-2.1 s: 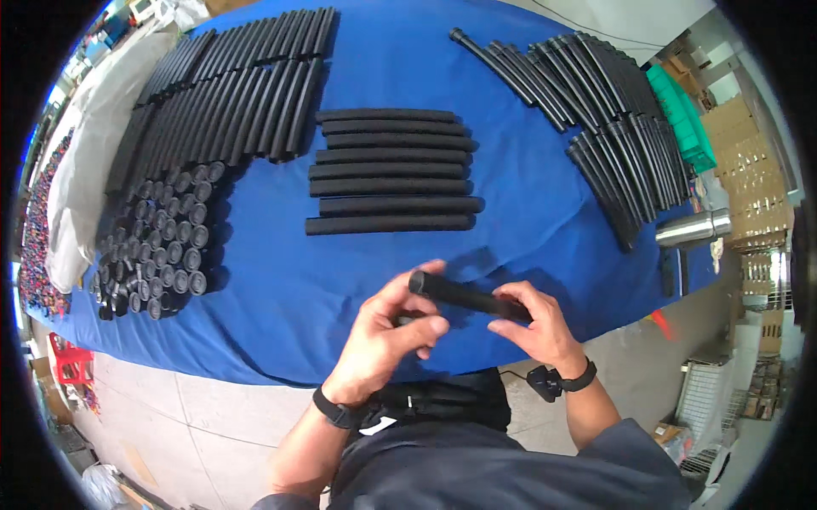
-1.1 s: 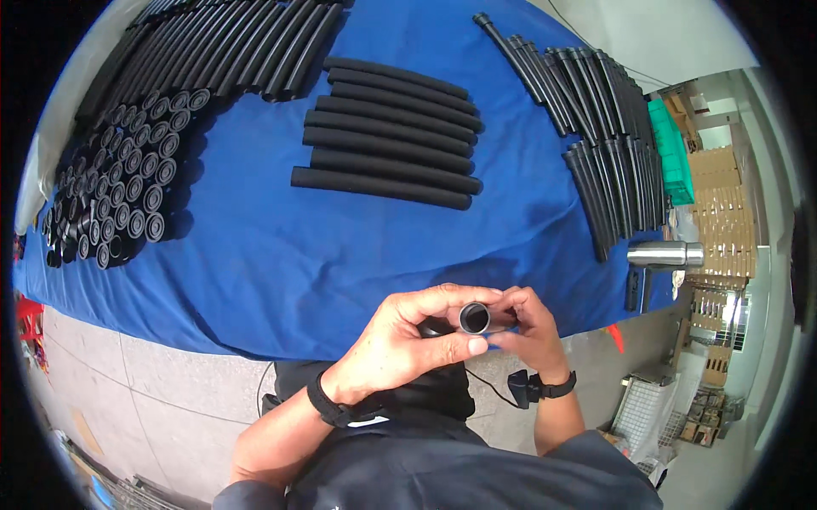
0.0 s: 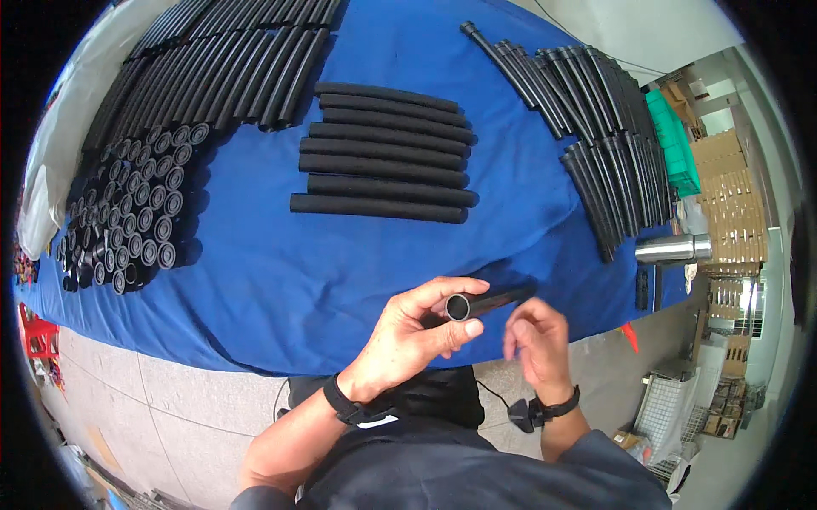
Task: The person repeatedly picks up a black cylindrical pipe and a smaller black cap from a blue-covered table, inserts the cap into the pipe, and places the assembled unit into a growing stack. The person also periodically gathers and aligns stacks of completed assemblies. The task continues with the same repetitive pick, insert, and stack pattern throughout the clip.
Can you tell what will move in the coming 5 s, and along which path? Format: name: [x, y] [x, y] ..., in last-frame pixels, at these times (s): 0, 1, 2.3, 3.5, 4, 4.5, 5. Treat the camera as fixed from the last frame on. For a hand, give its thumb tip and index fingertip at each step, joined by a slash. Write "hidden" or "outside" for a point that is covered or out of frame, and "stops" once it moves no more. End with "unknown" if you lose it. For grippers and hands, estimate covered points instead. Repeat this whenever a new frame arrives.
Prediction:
black pipe: [489, 301] [493, 320] [502, 285] [508, 288] [436, 326] [426, 330] [422, 327]
black end cap: [431, 320] [433, 331] [415, 291] [419, 282] [392, 252] [376, 253] [377, 251]
left hand: [477, 331]/[479, 286] [483, 343]/[488, 286] [401, 296]/[414, 230] [394, 249]/[434, 249] [375, 210]/[406, 216] [339, 208]/[387, 242] [351, 211]/[387, 247]
right hand: [513, 329]/[511, 324] [493, 342]/[490, 310] [501, 318]/[487, 304] [515, 301]/[495, 289] [468, 355]/[427, 341] [451, 358]/[423, 350] [444, 363]/[425, 345]

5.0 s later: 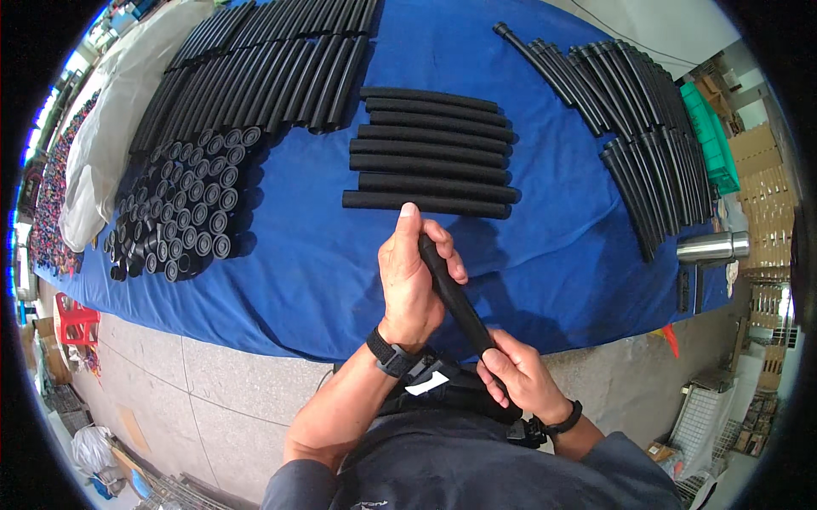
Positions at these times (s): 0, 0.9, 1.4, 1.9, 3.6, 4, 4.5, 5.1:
black pipe: [466, 316] [441, 312] [449, 309] [470, 302] stops
black end cap: [425, 242] [388, 254] [396, 248] [402, 238] stops
left hand: [402, 205]/[435, 238] [362, 205]/[392, 234] [359, 200]/[398, 210] [445, 265]/[455, 262] [446, 269]/[452, 261] stops
right hand: [485, 353]/[469, 336] [467, 360]/[451, 335] [471, 353]/[460, 329] [616, 162]/[621, 168] [613, 129]/[623, 129] [621, 129]/[624, 131] [595, 113]/[604, 117] [600, 119]/[603, 111]

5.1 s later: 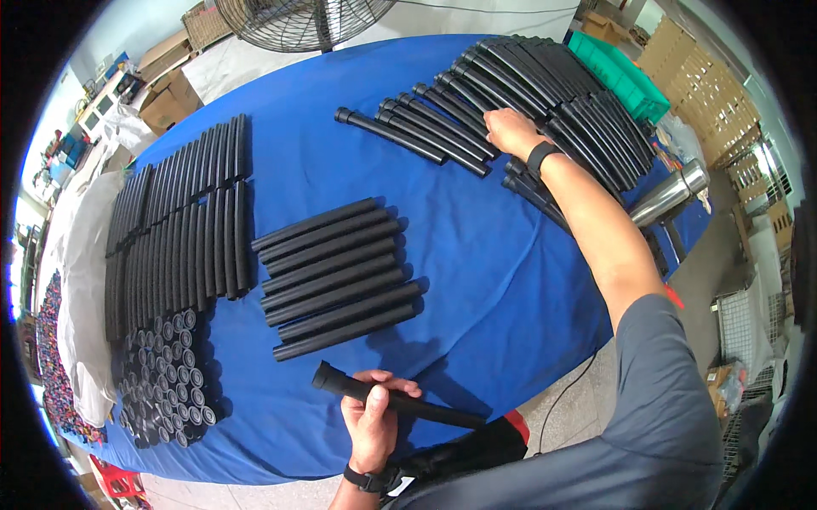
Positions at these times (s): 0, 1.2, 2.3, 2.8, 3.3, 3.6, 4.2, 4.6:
black pipe: [406, 405] [412, 411] [411, 412] [410, 413] [403, 400] [427, 412] [404, 434] [397, 430]
black end cap: [325, 376] [337, 371] [338, 370] [339, 371] [318, 365] [352, 361] [339, 391] [338, 388]
capped black pipe: [391, 135] [377, 146] [407, 130] [410, 128] [404, 125] stops
left hand: [378, 389]/[386, 374] [390, 386]/[394, 373] [391, 387]/[394, 374] [392, 388]/[395, 376] [345, 388]/[381, 359] [280, 391]/[326, 327] [314, 360]/[317, 334] [319, 356]/[321, 333]
right hand: [493, 136]/[492, 126] [402, 163]/[410, 154] [414, 149]/[428, 132] [409, 142]/[427, 130] [440, 441]/[438, 410] [459, 437]/[443, 444] [429, 448]/[430, 464] [428, 448]/[428, 459]

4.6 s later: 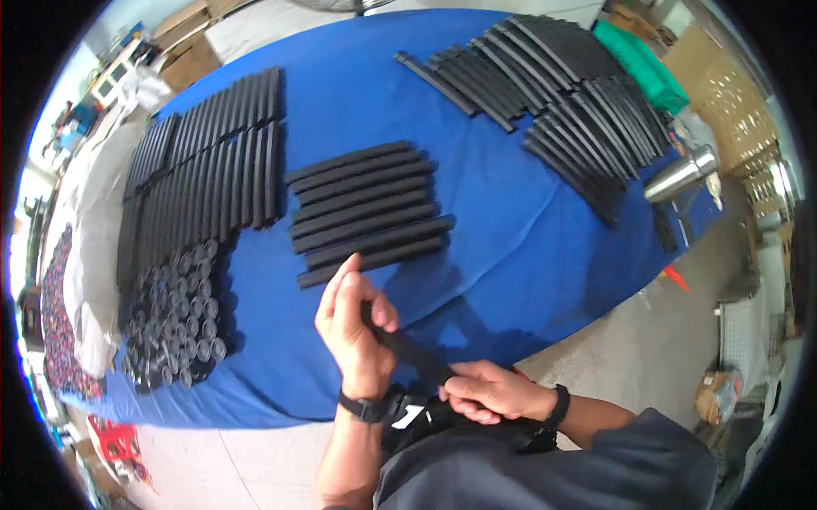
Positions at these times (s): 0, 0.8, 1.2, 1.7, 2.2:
black end cap: [365, 312] [353, 314] [353, 317] [347, 327] [351, 332]
left hand: [352, 272]/[354, 254] [319, 291]/[353, 287] [321, 291]/[353, 291] [368, 313]/[363, 321] [368, 316]/[368, 328]
right hand: [448, 385]/[446, 399] [456, 372]/[449, 403] [457, 365]/[453, 402] [451, 384]/[451, 385] [458, 396]/[453, 388]

